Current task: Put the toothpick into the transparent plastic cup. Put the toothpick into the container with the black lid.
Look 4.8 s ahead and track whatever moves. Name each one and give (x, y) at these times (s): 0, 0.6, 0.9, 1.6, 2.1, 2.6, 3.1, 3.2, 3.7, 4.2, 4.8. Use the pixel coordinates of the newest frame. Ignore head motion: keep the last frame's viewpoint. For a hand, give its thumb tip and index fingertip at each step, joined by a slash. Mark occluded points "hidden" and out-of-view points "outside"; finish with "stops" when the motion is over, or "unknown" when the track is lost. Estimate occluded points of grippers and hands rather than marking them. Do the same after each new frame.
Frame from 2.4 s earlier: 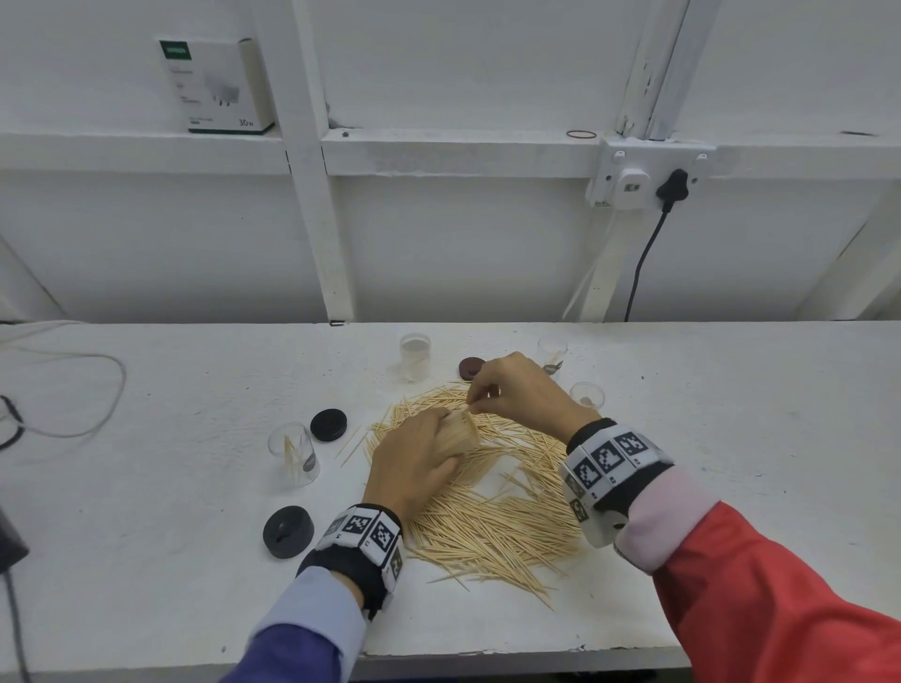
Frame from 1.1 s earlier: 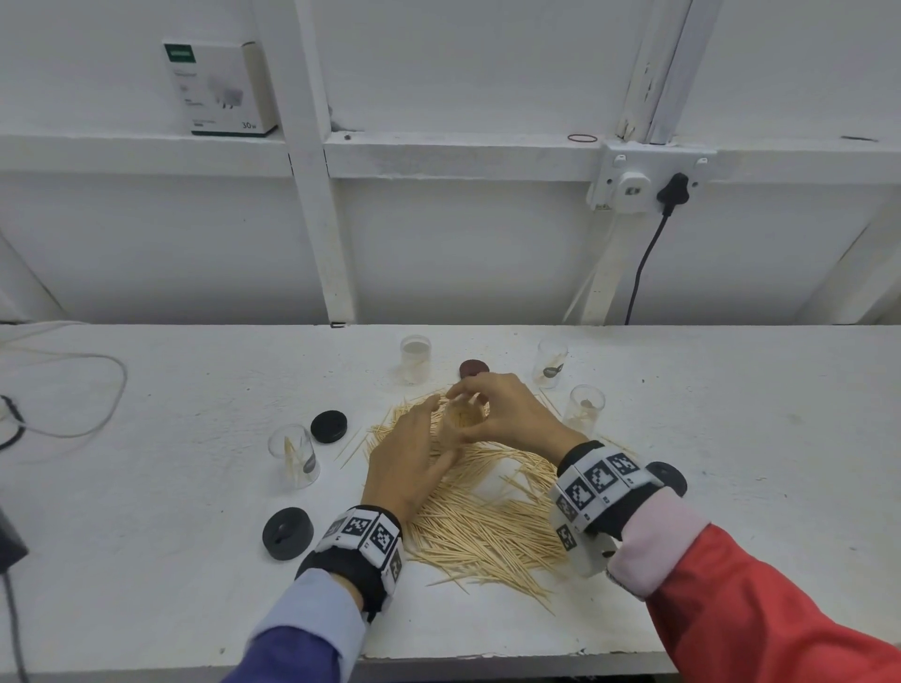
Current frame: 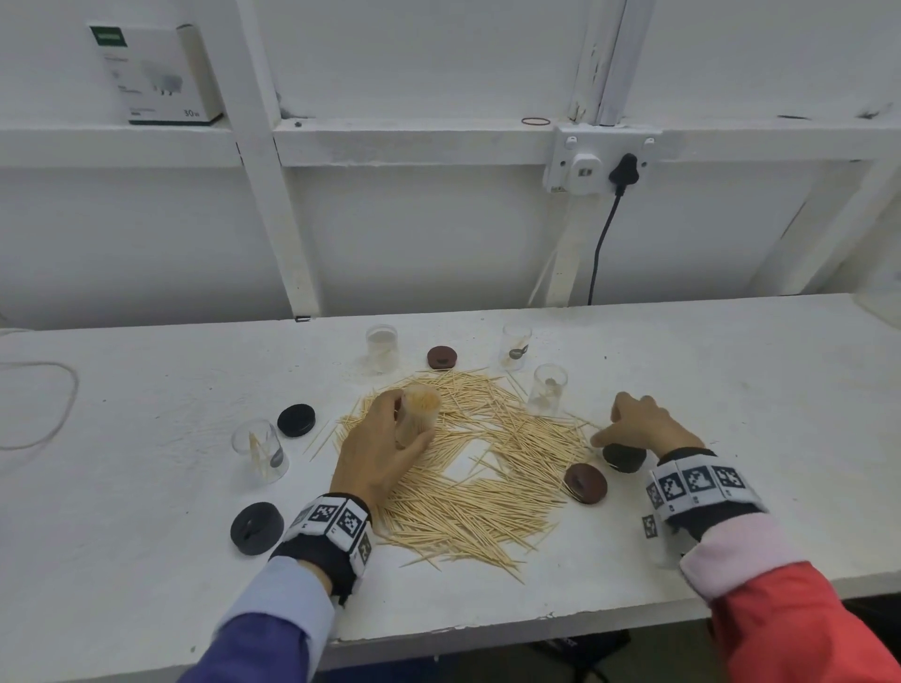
clear container full of toothpicks: (417, 415) (423, 414) (418, 416) (419, 419) (418, 419) (420, 423) (416, 416) (424, 413) (578, 339) (575, 362) (575, 362)
black lid: (624, 455) (460, 385) (430, 394) (431, 401) (429, 401) (434, 408) (429, 398) (438, 389) (582, 314) (582, 325) (582, 339)
transparent plastic cup: (546, 387) (546, 387) (546, 387) (546, 387) (546, 387) (546, 387) (546, 387) (546, 387) (546, 387) (546, 387) (441, 410)
left hand: (436, 429)/(408, 393) (435, 434)/(412, 393) (430, 433)/(417, 392) (435, 432)/(416, 405) (434, 431)/(413, 405) (437, 434)/(418, 412) (435, 430)/(413, 394) (435, 434)/(410, 393) (414, 439)/(415, 409) (412, 439)/(418, 414) (449, 436)/(425, 384)
right hand: (594, 445)/(615, 421) (450, 404)/(447, 370) (436, 416)/(418, 382) (426, 373)/(438, 394) (421, 375)/(428, 392) (417, 400)/(423, 398) (416, 419)/(419, 392) (427, 409)/(428, 380) (575, 331)/(573, 313) (538, 345)/(547, 321) (444, 416)/(443, 389)

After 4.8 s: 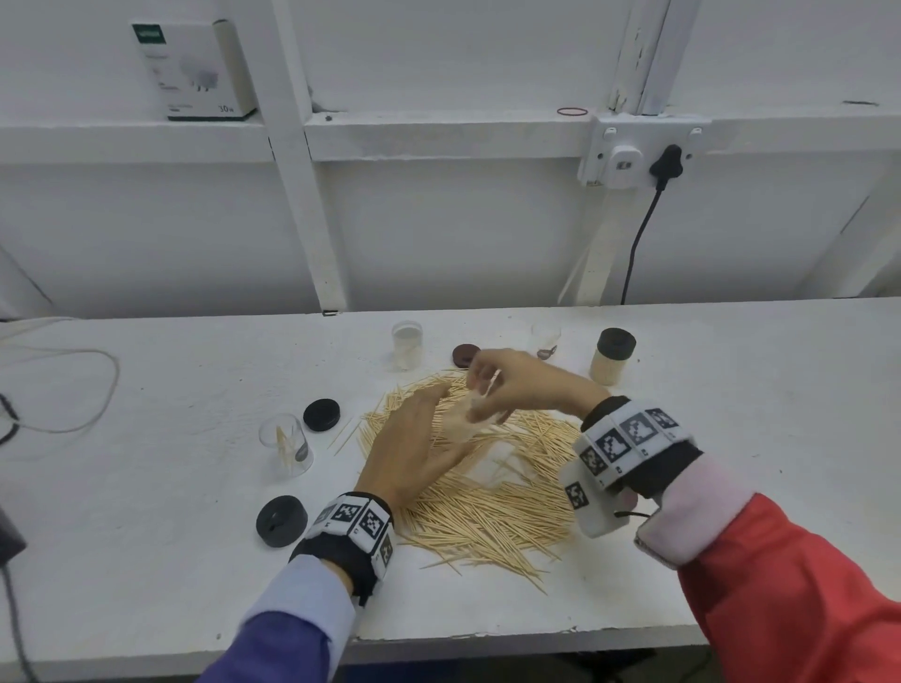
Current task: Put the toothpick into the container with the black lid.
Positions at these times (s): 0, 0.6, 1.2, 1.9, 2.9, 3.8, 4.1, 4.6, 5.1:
transparent plastic cup: (466, 414) (449, 420) (446, 418) (440, 420) (441, 424) (439, 408) (439, 407) (452, 407) (458, 415)
bunch of toothpicks: hidden hidden (524, 424) (500, 396) (499, 325) (450, 401) (446, 407) hidden hidden
left hand: (473, 438)/(450, 383) (462, 437)/(450, 401) (463, 439)/(449, 402) (454, 439)/(446, 403) (467, 436)/(450, 400) (460, 426)/(439, 392) (456, 426)/(441, 390) (448, 444)/(435, 381) (461, 438)/(451, 397)
right hand: (469, 418)/(468, 389) (542, 441)/(570, 411) (537, 431)/(541, 430) (492, 398)/(502, 404) (485, 320)/(483, 336) (460, 368)/(437, 376) (450, 391)/(438, 369) (459, 419)/(462, 390) (463, 437)/(464, 404)

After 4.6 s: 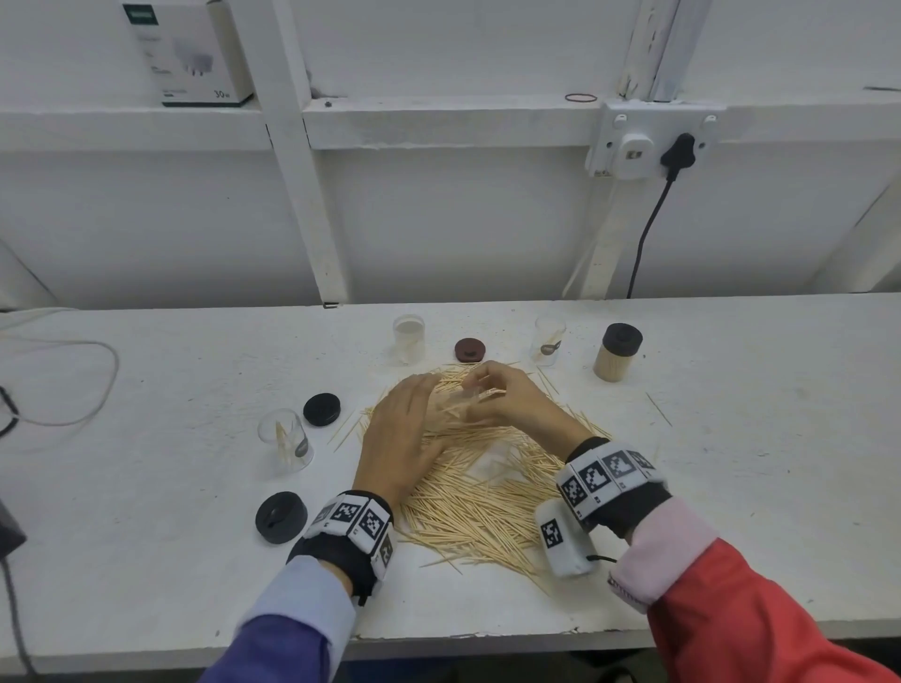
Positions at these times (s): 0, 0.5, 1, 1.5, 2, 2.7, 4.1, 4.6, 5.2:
bunch of toothpicks: hidden hidden hidden hidden (541, 421) (512, 408) (489, 350) (472, 366) (449, 397)
left hand: (450, 441)/(436, 377) (463, 436)/(453, 393) (463, 432)/(445, 395) (463, 430)/(446, 391) (465, 433)/(446, 393) (466, 434)/(446, 393) (470, 440)/(452, 397) (463, 428)/(439, 392) (457, 427)/(436, 389)
right hand: (461, 416)/(464, 387) (464, 434)/(466, 401) (545, 418)/(564, 394) (542, 478)/(544, 413) (556, 435)/(557, 430) (513, 405)/(520, 410) (479, 340)/(476, 352) (457, 359)/(439, 368) (455, 374)/(437, 378)

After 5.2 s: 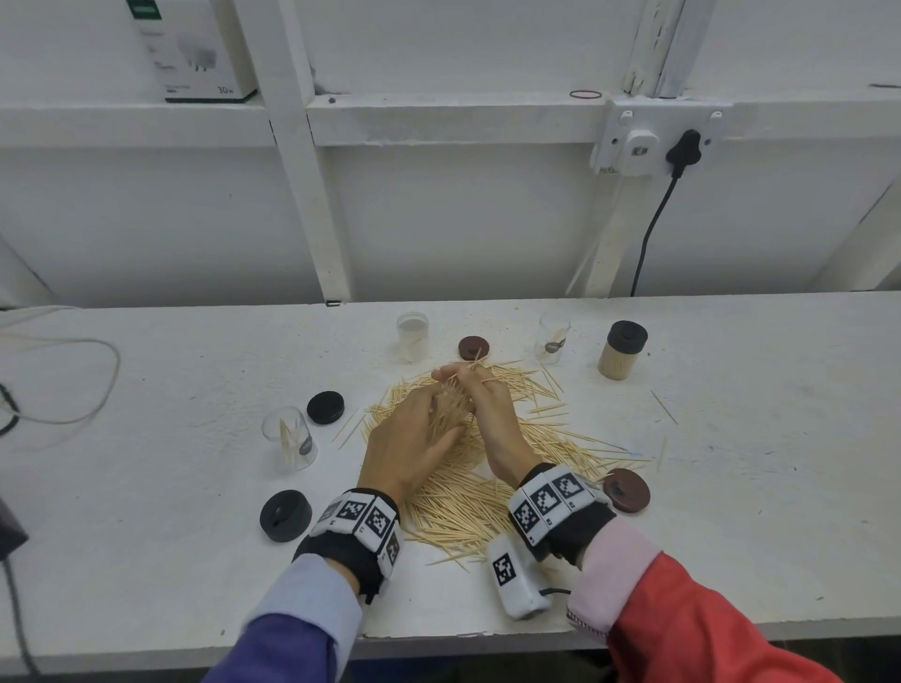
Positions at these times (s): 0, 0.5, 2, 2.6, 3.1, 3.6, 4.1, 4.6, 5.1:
left hand: (462, 425)/(441, 386) (463, 424)/(442, 384) (464, 426)/(438, 362) (460, 431)/(443, 372) (454, 419)/(441, 382) (460, 422)/(447, 383) (453, 430)/(441, 369) (454, 439)/(452, 384) (461, 426)/(443, 392)
right hand: (460, 371)/(442, 376) (462, 369)/(442, 370) (471, 404)/(468, 373) (469, 424)/(466, 384) (484, 392)/(473, 389) (481, 399)/(474, 389) (482, 424)/(474, 388) (472, 433)/(467, 393) (526, 431)/(536, 394)

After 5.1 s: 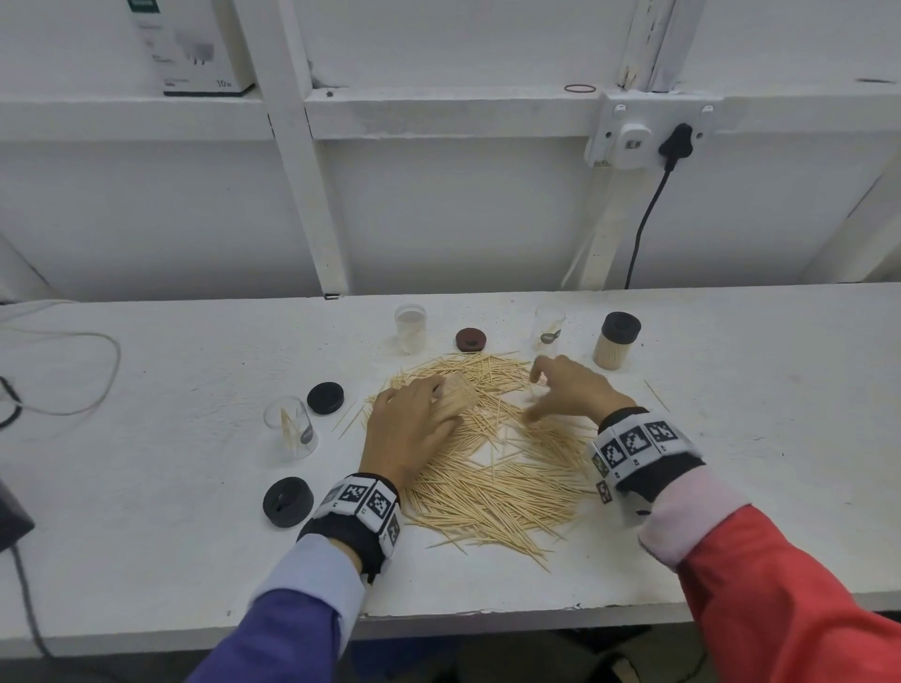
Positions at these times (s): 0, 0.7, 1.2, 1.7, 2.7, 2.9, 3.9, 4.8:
small bunch of toothpicks: hidden (520, 423) (515, 403) (504, 378) (470, 382) stops
right hand: (523, 420)/(532, 384) (524, 425)/(522, 418) (520, 403)/(530, 410) (504, 385)/(515, 391) (491, 381)/(491, 392) (476, 376)/(482, 379) (481, 391)/(467, 383) (477, 384)/(470, 379)

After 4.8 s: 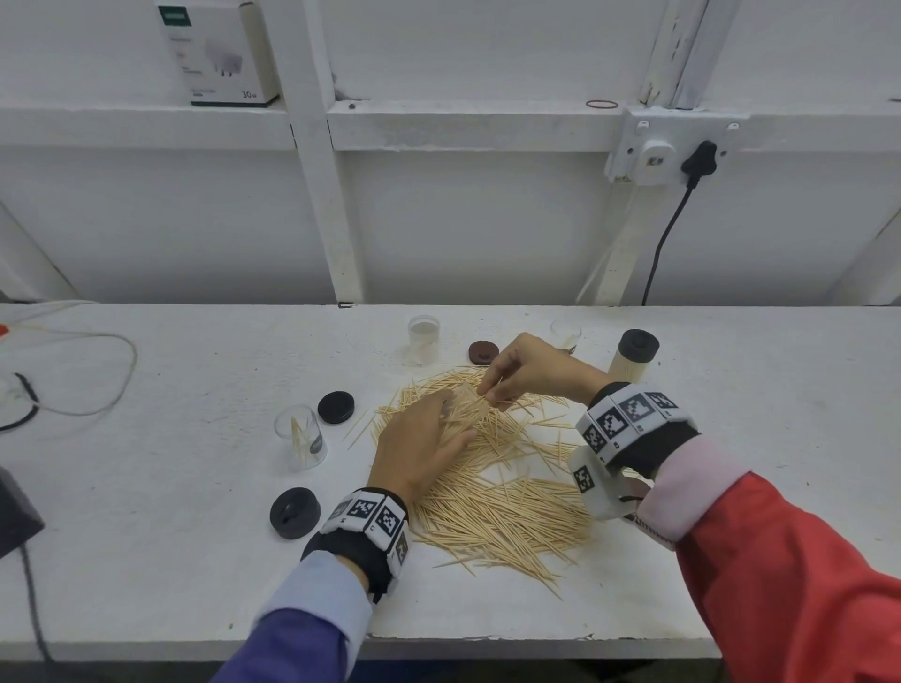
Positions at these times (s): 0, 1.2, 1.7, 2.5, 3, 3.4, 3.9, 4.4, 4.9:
small bunch of toothpicks: (479, 399) (468, 377) (470, 381) hidden hidden hidden hidden hidden hidden
left hand: (477, 428)/(454, 390) (480, 423)/(463, 396) (481, 428)/(460, 397) (472, 416)/(445, 375) (482, 431)/(464, 389) (482, 431)/(464, 386) (474, 439)/(453, 374) (467, 447)/(457, 379) (474, 438)/(461, 396)
right hand: (490, 399)/(482, 393) (470, 355)/(466, 346) (474, 351)/(465, 335) (477, 363)/(474, 329) (480, 393)/(481, 346) (492, 397)/(485, 361) (481, 426)/(474, 397) (495, 440)/(489, 403) (565, 406)/(566, 398)

